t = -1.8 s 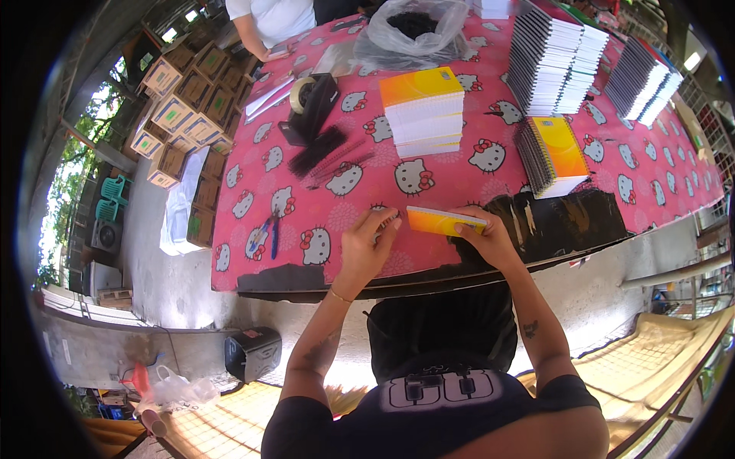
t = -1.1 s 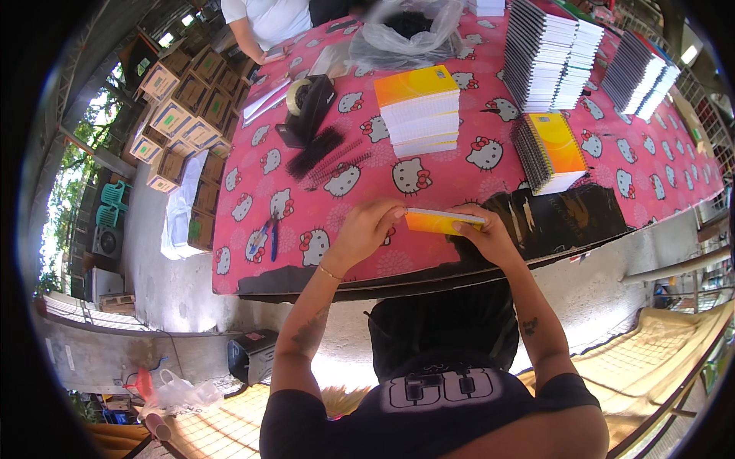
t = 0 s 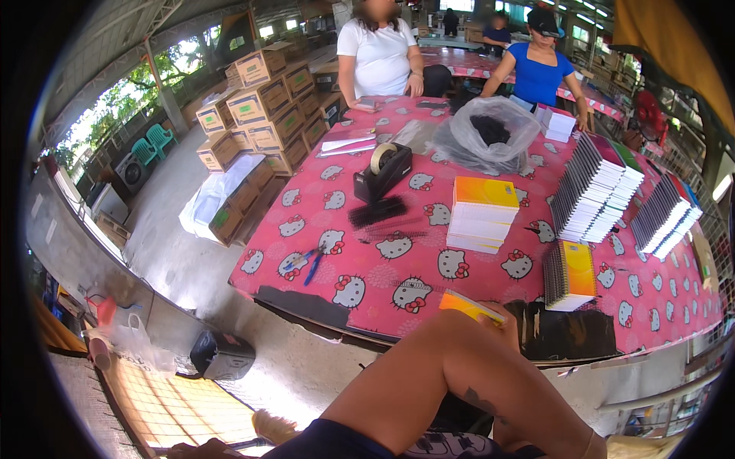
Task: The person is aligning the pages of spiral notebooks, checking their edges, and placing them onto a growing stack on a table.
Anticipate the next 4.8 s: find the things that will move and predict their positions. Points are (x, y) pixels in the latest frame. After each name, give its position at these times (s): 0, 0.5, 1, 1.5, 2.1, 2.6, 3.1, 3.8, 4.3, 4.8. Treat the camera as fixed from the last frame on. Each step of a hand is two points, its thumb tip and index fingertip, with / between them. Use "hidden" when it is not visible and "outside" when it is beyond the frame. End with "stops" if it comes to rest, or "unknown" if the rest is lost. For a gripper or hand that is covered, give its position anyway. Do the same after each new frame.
left hand: (594, 456)/(615, 437) outside/(610, 445) (444, 290)/(443, 278) (437, 285)/(442, 278) (447, 292)/(453, 265) (464, 342)/(461, 300) (464, 353)/(470, 311) (462, 305)/(463, 291) (464, 337)/(471, 295) (478, 320)/(485, 301)
right hand: (479, 317)/(478, 307) (472, 313)/(471, 303) (473, 316)/(470, 302) (468, 313)/(468, 298) (469, 311)/(470, 294) (474, 320)/(472, 306) (469, 324)/(468, 308) (459, 310)/(460, 302) (458, 312)/(460, 302) (467, 322)/(469, 312)

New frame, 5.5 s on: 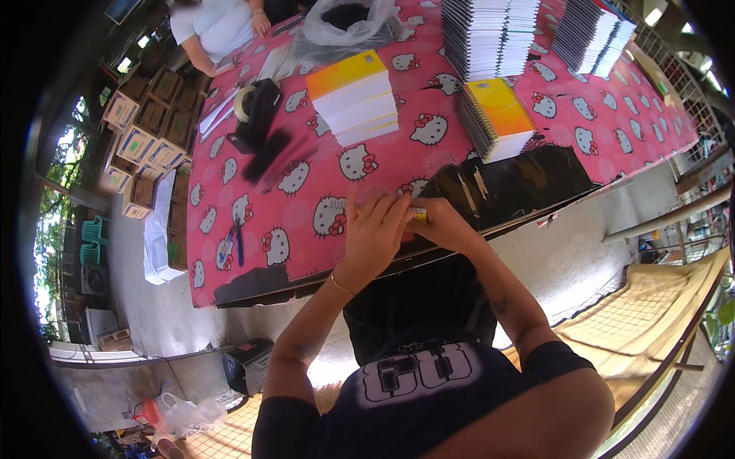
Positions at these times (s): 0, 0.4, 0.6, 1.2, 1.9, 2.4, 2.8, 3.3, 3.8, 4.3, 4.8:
yellow-orange notebook: (411, 215) (411, 221) (412, 221) (415, 216) (503, 66) (499, 106) stops
yellow-orange notebook: (346, 73) (346, 73) (346, 73) (346, 73) (346, 73) (346, 73) (347, 72) (425, 191) (403, 195) (402, 198) (402, 207)
black spiral coil: hidden hidden hidden hidden hidden hidden hidden hidden (292, 158) (343, 206) (349, 205)
left hand: (411, 221)/(407, 198) (409, 221)/(409, 208) (408, 221)/(408, 204) (409, 220)/(409, 205) (484, 67)/(484, 48) (485, 137)/(498, 126) (370, 86)/(367, 69) (398, 190)/(407, 173) (309, 156)/(304, 146) (354, 201)/(351, 192) (356, 209)/(352, 191)
right hand: (405, 224)/(403, 207) (428, 212)/(422, 206) (431, 210)/(428, 206) (432, 210)/(430, 197) (531, 124)/(541, 95) (519, 138)/(528, 116) (557, 152)/(568, 133) (424, 199)/(427, 169) (414, 198)/(409, 184) (413, 202)/(406, 190) (415, 210)/(406, 197)

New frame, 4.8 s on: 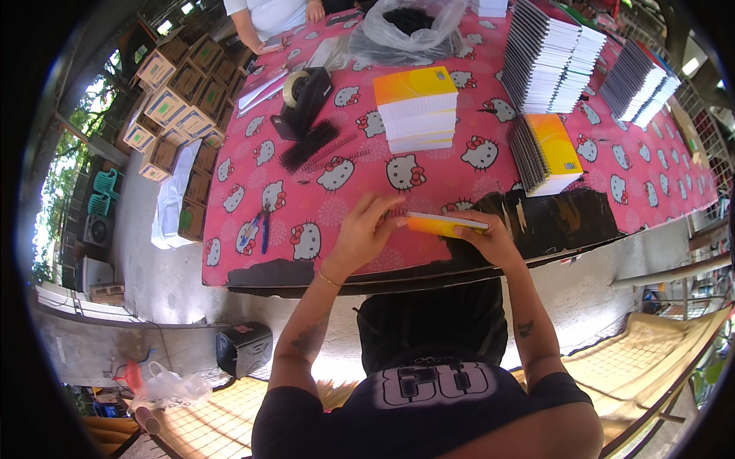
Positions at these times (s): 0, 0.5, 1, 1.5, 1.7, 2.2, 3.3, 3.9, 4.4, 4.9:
yellow-orange notebook: (444, 225) (445, 226) (438, 233) (446, 232) (452, 233) (456, 230) (464, 237) (466, 240) (459, 227) (500, 194)
left hand: (400, 219)/(399, 200) (414, 218)/(411, 208) (424, 245)/(405, 202) (434, 263)/(423, 216) (443, 259)/(429, 207) (452, 274)/(448, 228) (457, 236)/(456, 225) (460, 237)/(458, 224) (446, 228)/(453, 213) (488, 206)/(495, 177)
right hand: (455, 230)/(449, 216) (454, 232)/(447, 216) (449, 232)/(442, 217) (454, 235)/(446, 218) (452, 237)/(445, 220) (451, 240)/(444, 222) (469, 239)/(467, 223) (474, 231)/(474, 227) (467, 234)/(469, 213) (487, 229)/(503, 191)

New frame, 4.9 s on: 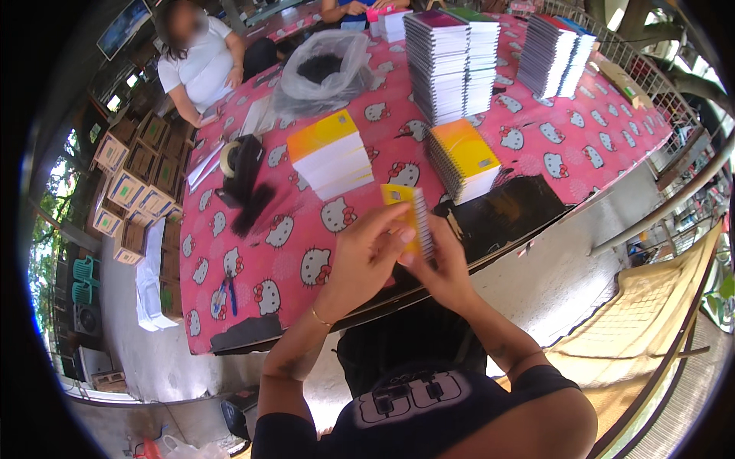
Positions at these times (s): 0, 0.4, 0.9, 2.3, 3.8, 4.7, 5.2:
yellow-orange notebook: (405, 215) (473, 137) (465, 145) stops
yellow-orange notebook: (322, 135) (322, 135) (322, 135) (382, 244) (383, 248) (395, 256) (396, 254)
left hand: (400, 228)/(400, 200) (457, 120)/(456, 101) (423, 118)/(419, 106) (325, 233)/(325, 218) (381, 265)/(350, 229) (402, 270)/(379, 228) (415, 276)/(393, 237)
right hand: (408, 249)/(414, 210) (486, 138)/(487, 123) (480, 141)/(485, 121) (398, 243)/(392, 229) (392, 244)/(387, 233) (399, 255)/(391, 244) (399, 259)/(392, 244)

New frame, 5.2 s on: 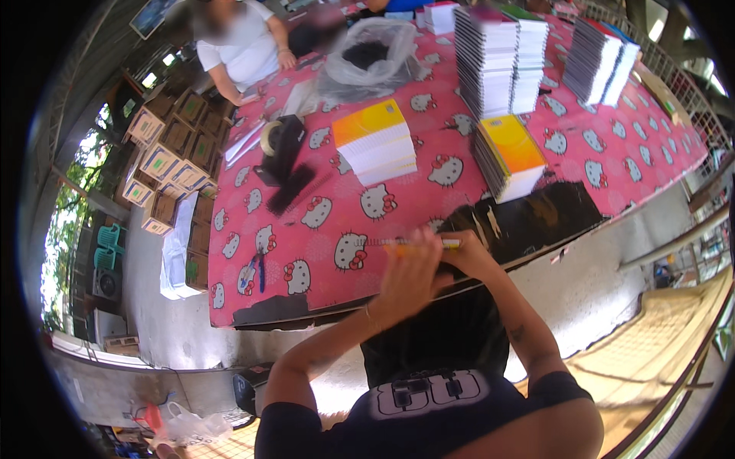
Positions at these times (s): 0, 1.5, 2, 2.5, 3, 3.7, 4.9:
yellow-orange notebook: (434, 246) (450, 237) (510, 140) stops
yellow-orange notebook: (369, 122) (369, 122) (369, 122) (369, 119) (436, 235) stops
black spiral coil: hidden hidden hidden hidden hidden (358, 213) (391, 227)
left hand: (449, 271)/(433, 229) (435, 234)/(442, 219) (490, 155)/(500, 149) (378, 136)/(377, 124) (427, 233)/(420, 208) (367, 214)/(368, 205) (399, 231)/(399, 219)
right hand: (436, 252)/(430, 236) (469, 223)/(472, 215) (531, 170)/(536, 144) (565, 183)/(578, 162) (442, 239)/(446, 214) (445, 238)/(440, 226) (445, 238)/(438, 227)

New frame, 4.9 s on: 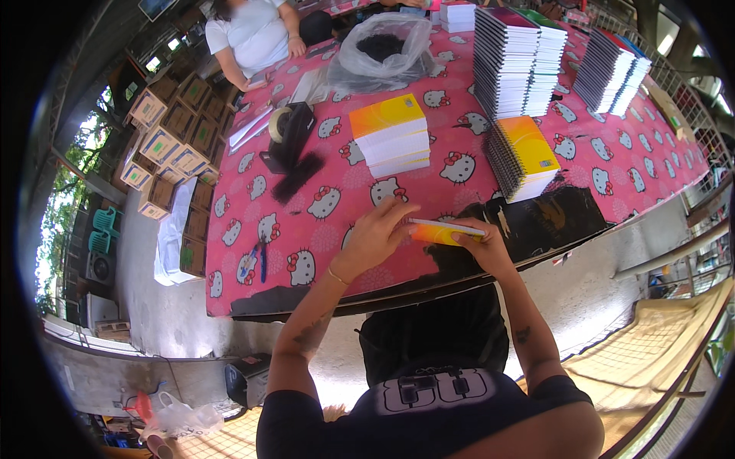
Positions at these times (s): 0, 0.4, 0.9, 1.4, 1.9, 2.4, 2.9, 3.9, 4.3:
yellow-orange notebook: (444, 234) (443, 235) (443, 235) (443, 239) (445, 242) (448, 241) (455, 242) (503, 188) (531, 142)
left hand: (410, 226)/(411, 214) (415, 227)/(414, 211) (428, 260)/(410, 216) (441, 257)/(425, 212) (446, 262)/(430, 219) (458, 270)/(445, 225) (449, 244)/(447, 224) (501, 169)/(506, 151) (515, 116)/(519, 112)
right hand: (455, 235)/(448, 224) (452, 235)/(445, 225) (444, 237)/(439, 223) (441, 240)/(435, 226) (437, 249)/(432, 236) (438, 247)/(435, 236) (439, 250)/(437, 236) (510, 208)/(519, 167) (547, 144)/(548, 132)

